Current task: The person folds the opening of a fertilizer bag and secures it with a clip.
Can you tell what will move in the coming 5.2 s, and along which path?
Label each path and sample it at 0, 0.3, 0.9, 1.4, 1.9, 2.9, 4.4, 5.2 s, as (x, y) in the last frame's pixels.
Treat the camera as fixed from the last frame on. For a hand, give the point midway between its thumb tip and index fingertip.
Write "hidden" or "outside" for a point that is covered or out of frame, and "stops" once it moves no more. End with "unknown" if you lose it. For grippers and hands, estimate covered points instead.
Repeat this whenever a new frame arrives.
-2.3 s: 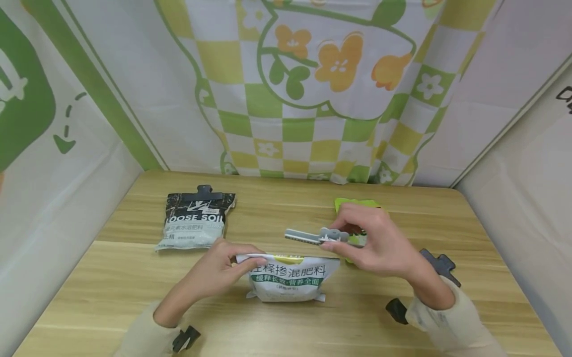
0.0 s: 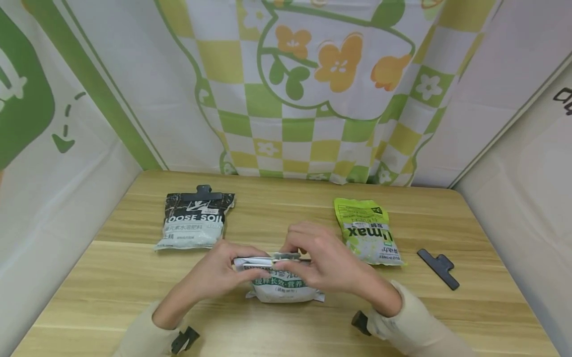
white fertilizer bag with green stripe: (286, 284) (286, 284) (287, 284) (286, 284) (284, 283) (283, 242) (280, 223) (280, 222)
silver paw-handle clip: (285, 259) (286, 261) (287, 263) (286, 262) (284, 258) (282, 202) (281, 193) (282, 194)
left hand: (264, 268) (263, 267) (263, 269) (262, 268) (262, 264) (255, 206) (258, 196) (258, 195)
right hand: (271, 263) (273, 267) (314, 269) (290, 291) (284, 287) (291, 257) (290, 231) (290, 233)

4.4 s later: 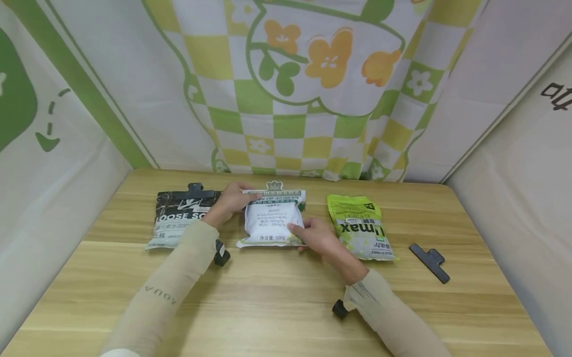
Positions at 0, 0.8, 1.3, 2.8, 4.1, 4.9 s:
left hand: (251, 193) (250, 193) (250, 192) (313, 196) (325, 209) (323, 209)
right hand: (283, 228) (283, 230) (283, 230) (367, 225) (368, 233) (367, 232)

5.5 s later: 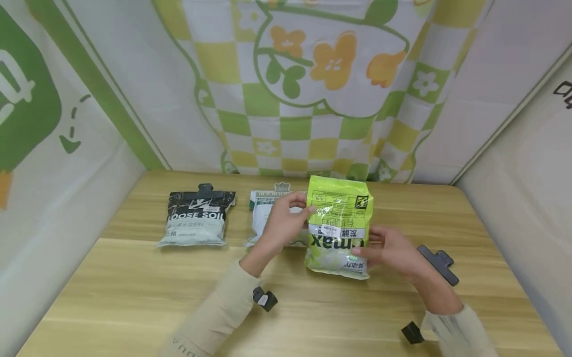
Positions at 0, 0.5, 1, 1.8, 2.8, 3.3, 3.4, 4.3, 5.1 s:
lime green Umax fertilizer bag: (339, 227) (312, 236) (299, 250) (298, 253) (297, 252) (298, 253) (298, 253) (300, 263) (305, 269)
left hand: (305, 205) (275, 222) (259, 246) (276, 243) (267, 244) (277, 234) (278, 239) (276, 255) (278, 265)
right hand: (343, 239) (317, 249) (306, 261) (310, 243) (315, 246) (304, 245) (304, 248) (310, 255) (331, 256)

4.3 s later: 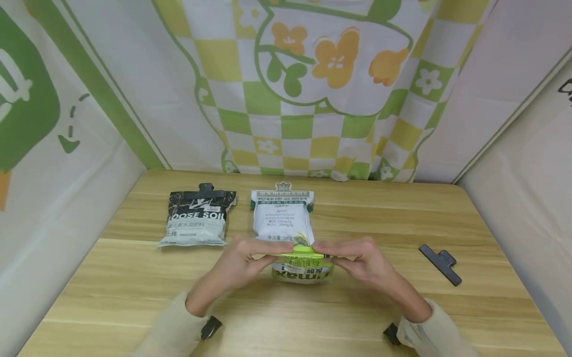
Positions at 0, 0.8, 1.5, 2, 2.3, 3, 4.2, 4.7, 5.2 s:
black bag clip: (442, 264) (442, 264) (442, 264) (442, 264) (442, 264) (441, 263) (414, 244) (386, 236) (365, 236)
left hand: (278, 255) (280, 266) stops
right hand: (312, 255) (334, 256) (391, 232) (422, 227) (432, 238) (431, 255) (402, 240) (378, 238) (356, 242)

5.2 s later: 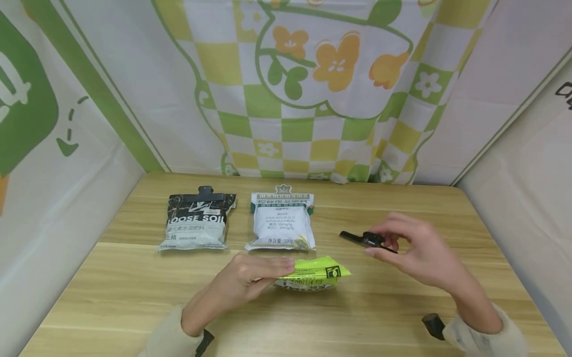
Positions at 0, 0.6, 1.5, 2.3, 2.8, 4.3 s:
black bag clip: (369, 241) (341, 266) (307, 278) (302, 279) (303, 280) (309, 281)
right hand: (358, 245) (330, 270) (303, 285) (296, 282) (296, 284) (303, 283)

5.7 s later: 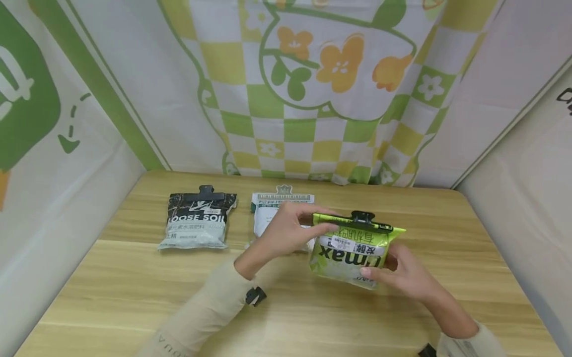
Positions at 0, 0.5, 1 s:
lime green Umax fertilizer bag: (350, 252) (362, 226) (363, 220)
black bag clip: (360, 221) (371, 192) (362, 192)
left hand: (330, 222) (332, 190) (334, 200)
right hand: (350, 257) (362, 237) (363, 226)

